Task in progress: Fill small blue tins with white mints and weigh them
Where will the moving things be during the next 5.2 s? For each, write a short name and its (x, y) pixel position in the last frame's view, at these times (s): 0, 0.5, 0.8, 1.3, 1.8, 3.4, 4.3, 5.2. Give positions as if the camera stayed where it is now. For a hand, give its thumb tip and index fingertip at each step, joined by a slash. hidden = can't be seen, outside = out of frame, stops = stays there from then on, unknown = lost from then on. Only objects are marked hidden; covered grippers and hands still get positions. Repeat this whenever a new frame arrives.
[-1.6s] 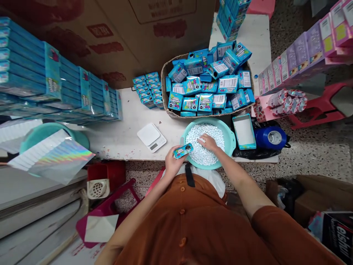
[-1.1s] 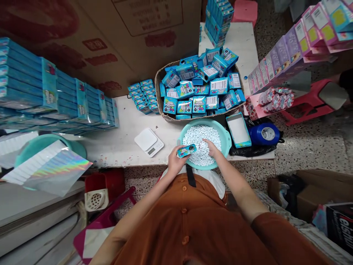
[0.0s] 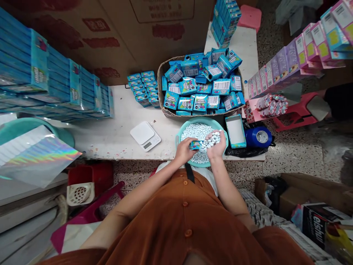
small blue mint tin: (197, 146) (200, 147) (200, 146) (200, 141) (201, 144) (188, 150) (193, 144) (185, 139)
handful of white mints: (213, 139) (215, 141) (215, 142) (219, 145) (217, 145) (201, 149) (207, 146) (202, 149)
left hand: (196, 150)/(199, 142) (199, 150)/(202, 142) (200, 149)/(203, 142) (200, 146)/(199, 138) (204, 147)/(201, 139) (184, 154)/(188, 146) (189, 147)/(194, 140) (178, 141)/(186, 135)
right hand: (223, 130)/(215, 133) (227, 130)/(218, 137) (229, 129)/(220, 137) (226, 136)/(222, 143) (221, 138)/(220, 142) (213, 142)/(207, 146) (216, 138)/(212, 143) (208, 143)/(207, 148)

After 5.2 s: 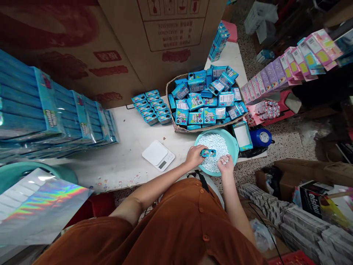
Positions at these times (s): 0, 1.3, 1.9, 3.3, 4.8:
small blue mint tin: (208, 153) (152, 125) stops
small blue mint tin: (181, 117) (181, 117) (183, 116) (202, 152) (217, 157)
left hand: (203, 157)/(209, 150) (154, 127)/(145, 124) (183, 122)/(188, 121) (208, 158)/(204, 149) (213, 163)/(221, 154)
right hand: (228, 153)/(229, 158) (222, 156)/(223, 160) (219, 153)/(217, 155) unknown

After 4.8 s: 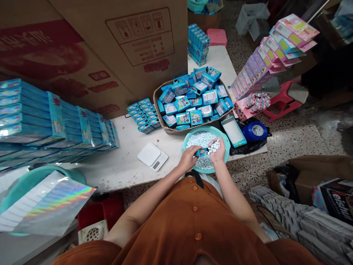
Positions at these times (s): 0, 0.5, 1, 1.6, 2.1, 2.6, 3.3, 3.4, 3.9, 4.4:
small blue mint tin: (201, 152) (201, 151) (200, 149) (207, 153) (208, 152) (210, 151) (212, 149) (212, 151) (212, 151) (191, 156)
left hand: (196, 158)/(202, 148) (201, 133)/(201, 127) (201, 151)/(203, 140) (201, 158)/(207, 148) (206, 158)/(208, 148) (204, 157)/(209, 147) (205, 157)/(212, 147) (206, 157)/(211, 147) (209, 155)/(210, 146) (194, 157)/(191, 150)

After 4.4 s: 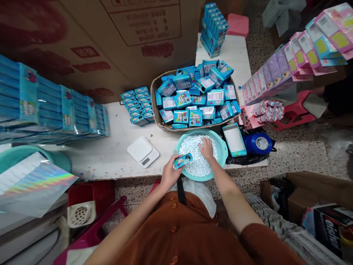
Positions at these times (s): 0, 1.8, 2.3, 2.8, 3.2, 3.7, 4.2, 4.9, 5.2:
small blue mint tin: (183, 161) (197, 163) (199, 162) (201, 161) (202, 163) (201, 162) (202, 160) (202, 160) (196, 164)
handful of white mints: hidden (210, 158) (211, 158) (213, 159) (213, 162) (216, 157) (220, 160) hidden hidden
left hand: (184, 165)/(182, 157) (194, 168)/(197, 158) (197, 166)/(199, 156) (200, 167)/(202, 157) (201, 167)/(203, 158) (200, 167)/(200, 158) (198, 163)/(201, 156) (203, 165)/(201, 158) (194, 167)/(193, 159)
right hand: (199, 144)/(200, 140) (219, 146)/(213, 152) (220, 147)/(213, 152) (224, 149)/(214, 153) (224, 149)/(216, 156) (227, 146)/(223, 155) (225, 153)/(222, 156) (224, 156)/(219, 153) (221, 156)/(216, 155)

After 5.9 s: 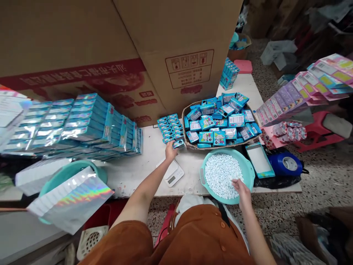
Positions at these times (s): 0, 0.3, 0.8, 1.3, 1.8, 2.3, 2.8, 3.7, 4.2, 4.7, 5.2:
small blue mint tin: (206, 137) (206, 137) (206, 137) (201, 139) (200, 139) (209, 158) (204, 169) (224, 177) (228, 175) (230, 176) (231, 173)
handful of white mints: hidden hidden hidden hidden hidden hidden hidden (246, 174) (248, 173) (250, 172) (252, 169)
left hand: (177, 148)/(176, 142) (178, 143)/(177, 136) (205, 140)/(208, 135) (201, 142)/(203, 131) (207, 141)/(206, 133) (213, 159)/(206, 154) (215, 170)/(210, 164) (232, 185)/(231, 175) (234, 183)/(236, 173) (234, 181)/(238, 173) (238, 180)/(238, 171)
right hand: (238, 180)/(234, 181) (234, 181)/(230, 182) (233, 175)/(232, 175) (230, 164)/(232, 159) (221, 164)/(218, 163) (216, 168)/(216, 170) unknown

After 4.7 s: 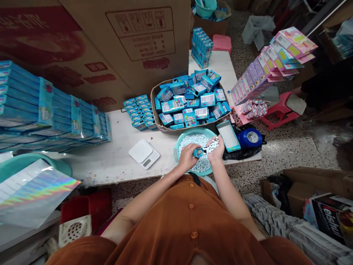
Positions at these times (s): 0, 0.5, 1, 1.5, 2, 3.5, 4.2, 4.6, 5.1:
small blue mint tin: (200, 152) (201, 150) (201, 150) (203, 148) (204, 150) (205, 151) (203, 154) (188, 156) (188, 156)
left hand: (199, 156)/(203, 148) (203, 154)/(203, 146) (203, 154)/(204, 146) (206, 154)/(203, 144) (206, 154)/(206, 145) (208, 156)/(206, 148) (208, 158)/(203, 150) (193, 158)/(188, 151) (194, 159)/(189, 152)
right hand: (219, 134)/(215, 141) (219, 133)/(216, 138) (219, 135)/(214, 139) (218, 135)/(214, 138) (221, 135)/(215, 139) (226, 137)/(214, 141) (228, 137)/(214, 137) (197, 153)/(199, 149) (200, 147)/(200, 152)

